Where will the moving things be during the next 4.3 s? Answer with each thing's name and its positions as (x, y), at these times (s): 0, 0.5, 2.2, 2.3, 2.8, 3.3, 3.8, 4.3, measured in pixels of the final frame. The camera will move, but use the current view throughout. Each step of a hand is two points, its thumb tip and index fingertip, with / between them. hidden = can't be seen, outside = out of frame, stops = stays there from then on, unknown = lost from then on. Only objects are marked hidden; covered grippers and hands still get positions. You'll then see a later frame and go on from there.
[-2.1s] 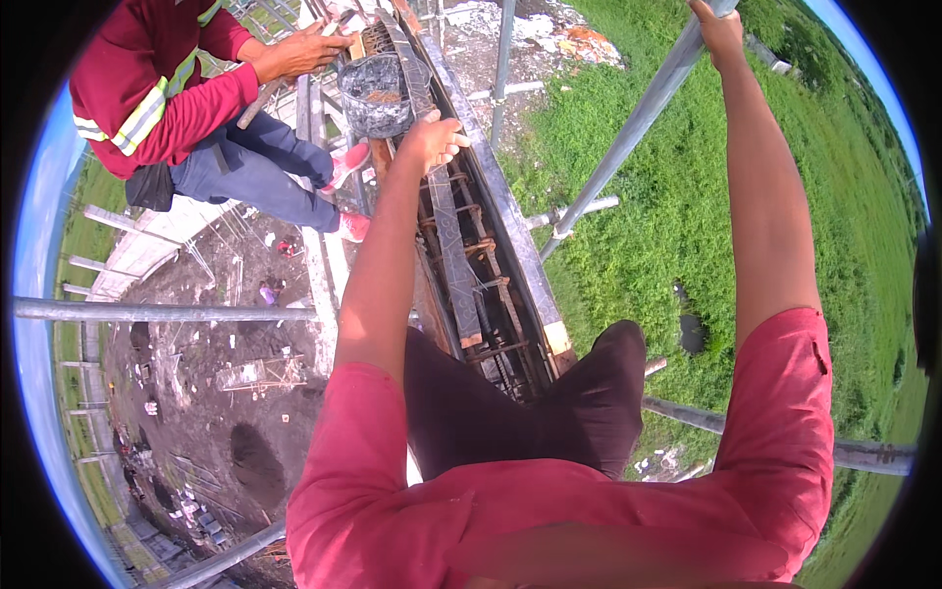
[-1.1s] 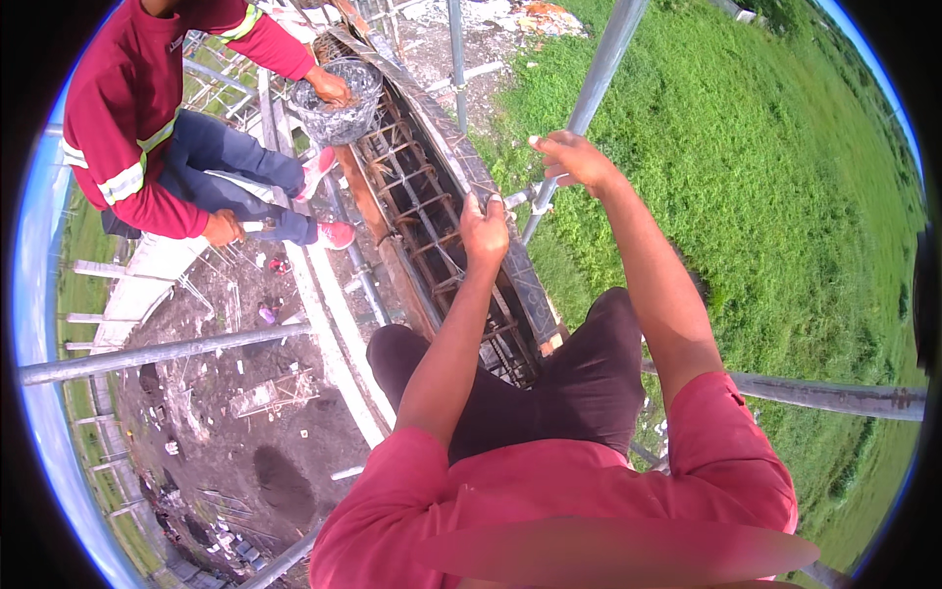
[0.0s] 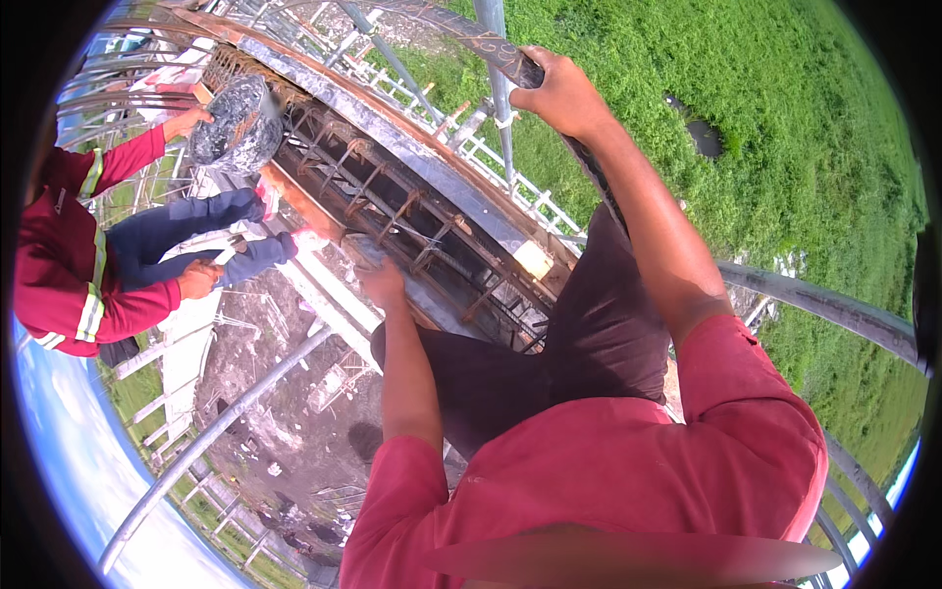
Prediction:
long dark plywood strip: (530, 74) (607, 150) (648, 212) (666, 180) (851, 228) hidden hidden (94, 241)
left hand: (388, 255)/(353, 268) (385, 258)/(352, 269) (629, 174)/(637, 170) (659, 196)/(653, 181) (365, 242)/(354, 252) (396, 236)/(362, 253) (406, 478)/(129, 322) (295, 253)/(220, 266)
right hand: (512, 99)/(522, 54) (602, 171)/(612, 128) (661, 326)/(699, 268) (686, 293)/(708, 258) (813, 286)/(820, 249) unknown

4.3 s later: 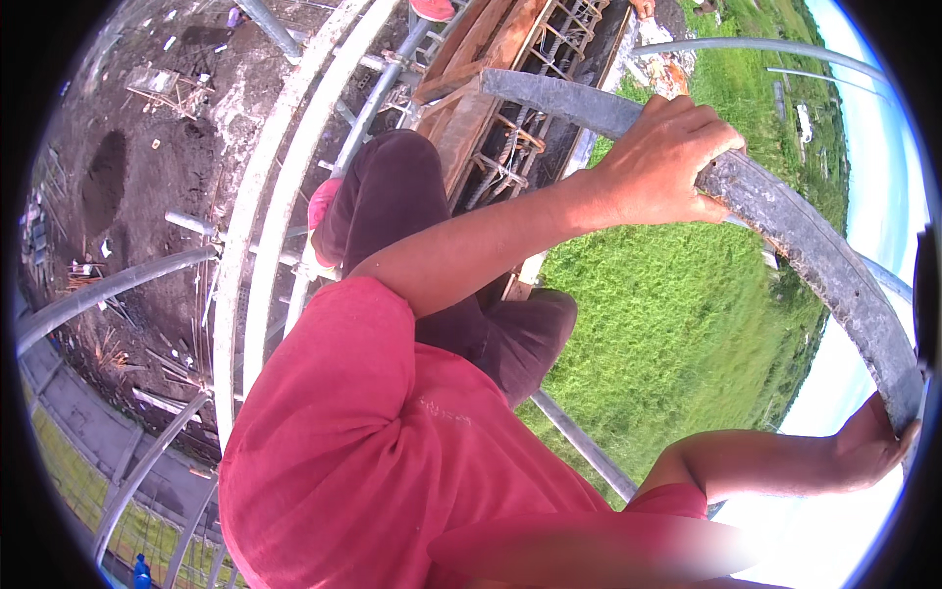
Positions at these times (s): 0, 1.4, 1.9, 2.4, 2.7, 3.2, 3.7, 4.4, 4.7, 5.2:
long dark plywood strip: (832, 272) (731, 58) (683, 102) (671, 94) (668, 99) (673, 97) (672, 94) (673, 96) (674, 97) (725, 111)
left hand: (718, 210)/(734, 149) (555, 85)/(527, 63) (526, 95)/(475, 77) (525, 96)/(475, 75) (524, 96)/(476, 73) (511, 88)/(478, 70) (507, 84)/(475, 71) (505, 84)/(481, 67) (503, 83)/(498, 70) (548, 46)/(548, 32)

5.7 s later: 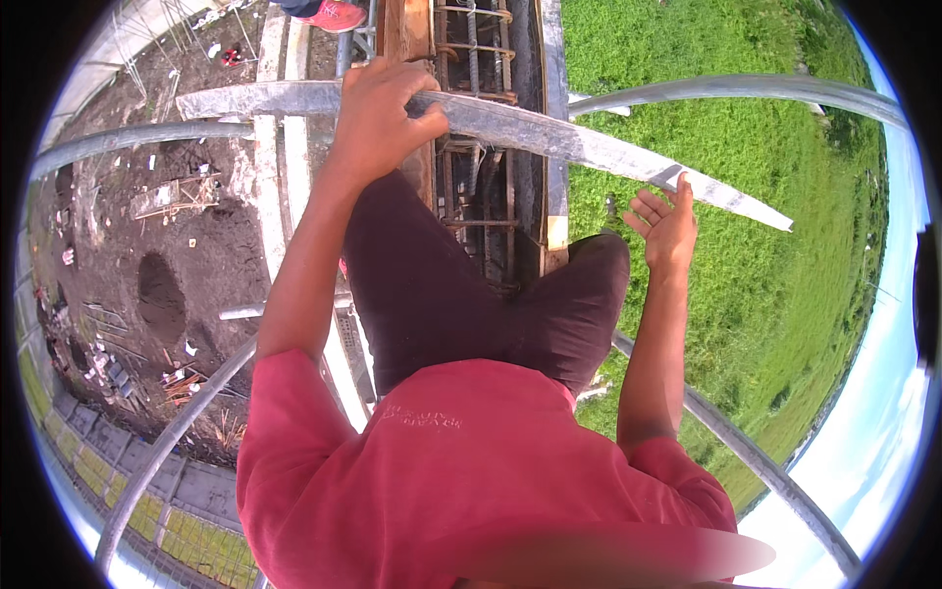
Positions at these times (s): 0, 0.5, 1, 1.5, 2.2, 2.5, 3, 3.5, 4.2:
long dark plywood strip: (493, 122) (431, 137) (428, 142) (417, 155) (414, 139) (420, 101) outside (568, 9) (791, 51)
left hand: (433, 111)/(428, 91) (425, 142)/(422, 119) (423, 144)/(420, 125) (418, 163)/(381, 150) (417, 146)/(382, 150) (417, 102)/(385, 110) (530, 3)/outside (554, 61)/outside (796, 97)/outside
right hand: (683, 178)/(666, 182) (435, 153)/(445, 129) (435, 153)/(446, 148) (430, 164)/(443, 160) (421, 151)/(436, 151) (421, 108)/(437, 114) outside (582, 67)/(613, 1) (774, 55)/(801, 27)

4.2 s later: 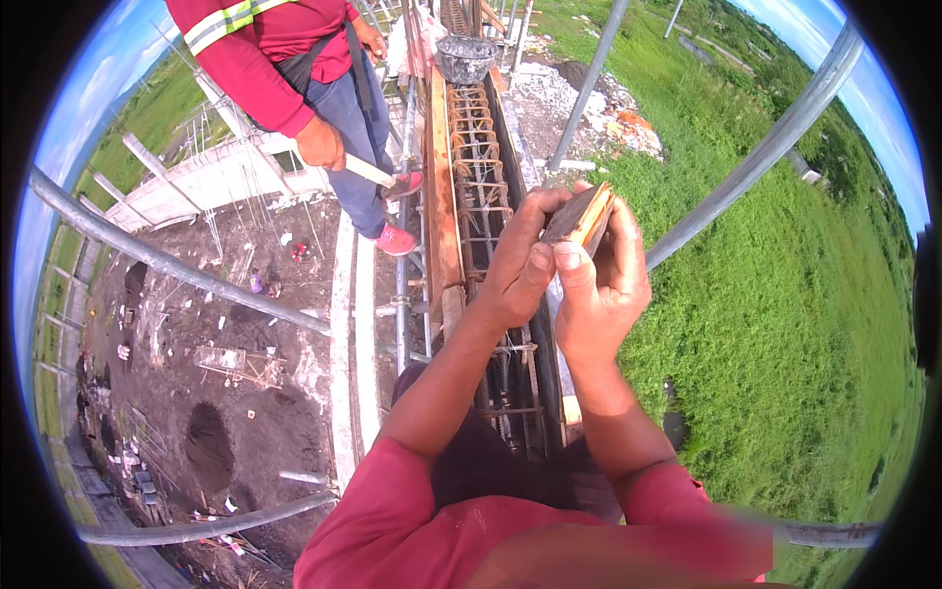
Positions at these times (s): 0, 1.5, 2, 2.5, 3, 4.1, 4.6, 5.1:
long dark plywood strip: (580, 221) (473, 305) (478, 324) (479, 337) (500, 335) (540, 347) (550, 341) (535, 343)
left hand: (553, 256)/(566, 190) (338, 282)/(405, 251) (382, 261)/(399, 250) (362, 271)/(365, 251) (326, 272)/(328, 273) (513, 365)/(498, 340) (507, 352)/(496, 329) (509, 369)/(474, 365)
right hand: (550, 241)/(600, 190) (497, 341)/(512, 298) (506, 349)/(507, 317) (493, 361)/(497, 322) (530, 364)/(535, 331) (522, 361)/(528, 337) (534, 364)/(548, 332) (536, 369)/(537, 336)

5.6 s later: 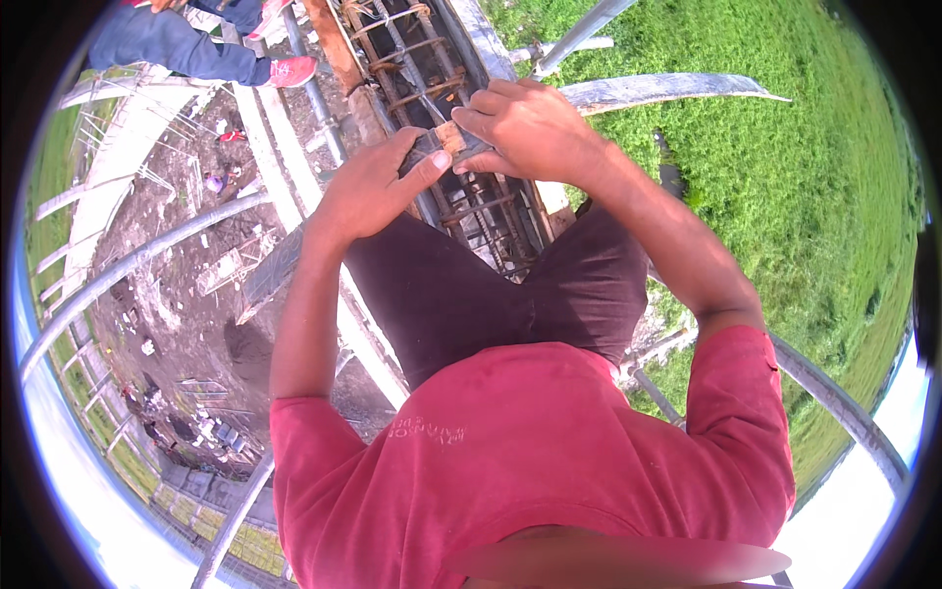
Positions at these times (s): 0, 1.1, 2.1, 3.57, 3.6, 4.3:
long dark plywood strip: (468, 137) (360, 32) (189, 127) (349, 171) (349, 171) (368, 189)
left hand: (453, 173)/(414, 144) (390, 42)/(351, 56) (122, 128)/(163, 89) (223, 213)/(252, 175) (221, 219)/(249, 174) (230, 237)/(256, 206)
right hand: (469, 165)/(467, 119) (401, 19)/outside (157, 123)/(178, 23) (450, 170)/(419, 143) (450, 170)/(421, 143) (459, 195)/(443, 165)

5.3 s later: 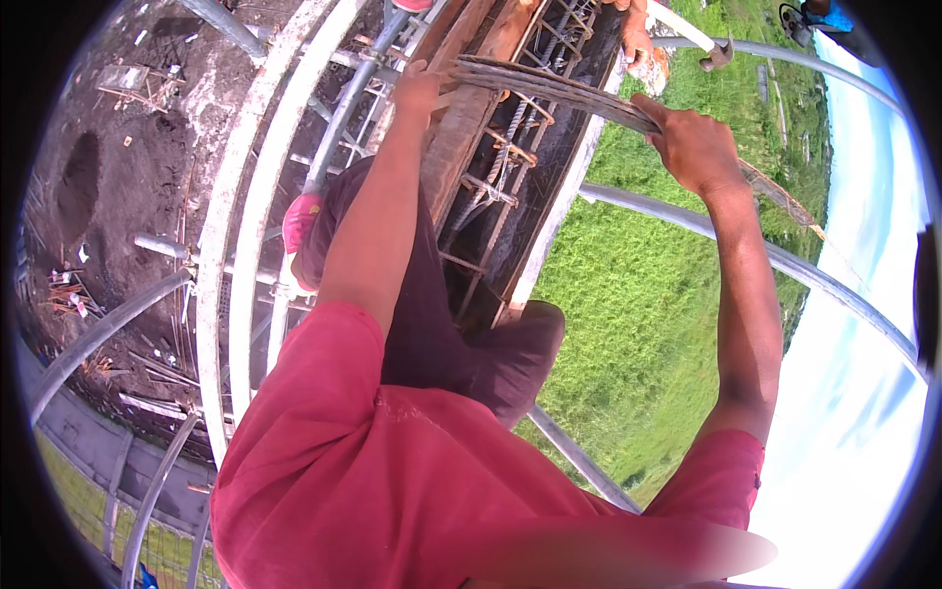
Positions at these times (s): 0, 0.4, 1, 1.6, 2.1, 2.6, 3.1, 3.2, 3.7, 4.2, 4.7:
long dark plywood strip: (596, 102) (611, 103) (614, 93) (613, 117) (601, 110) (593, 98) (556, 133) (558, 141) (640, 132) (820, 144) (525, 253)
left hand: (440, 71)/(428, 63) (482, 88)/(477, 61) (481, 86)/(473, 58) (470, 83)/(447, 58) (460, 86)/(440, 60) (446, 84)/(424, 62) (448, 43)/(409, 38) (473, 43)/(433, 37) (670, 54)/(658, 31) (790, 121)/(809, 46) (487, 252)/(468, 239)
right hand: (651, 134)/(635, 100) (662, 132)/(643, 93) (671, 120)/(651, 81) (661, 160)/(670, 132) (632, 143)/(653, 113) (625, 118)/(646, 107) (569, 186)/(599, 165) (566, 199)/(601, 178) (614, 239)/(636, 223) (730, 321)/(728, 304) (603, 295)/(643, 266)

